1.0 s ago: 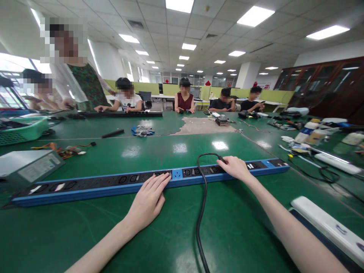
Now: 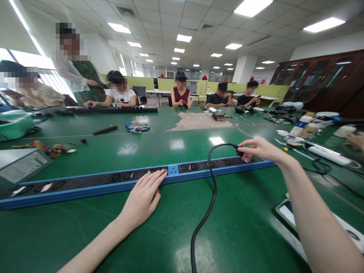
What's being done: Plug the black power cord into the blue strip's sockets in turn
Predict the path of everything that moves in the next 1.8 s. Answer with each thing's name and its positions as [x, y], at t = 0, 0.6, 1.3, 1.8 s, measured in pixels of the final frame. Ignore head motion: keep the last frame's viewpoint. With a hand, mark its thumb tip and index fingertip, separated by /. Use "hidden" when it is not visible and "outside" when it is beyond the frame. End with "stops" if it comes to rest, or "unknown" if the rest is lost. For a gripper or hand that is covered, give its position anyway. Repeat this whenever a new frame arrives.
black power cord: [216, 191] [230, 199] [232, 203] [229, 205]
right hand: [240, 149]/[238, 150] [246, 156]/[243, 154] [242, 160]/[240, 157] [239, 161]/[238, 158]

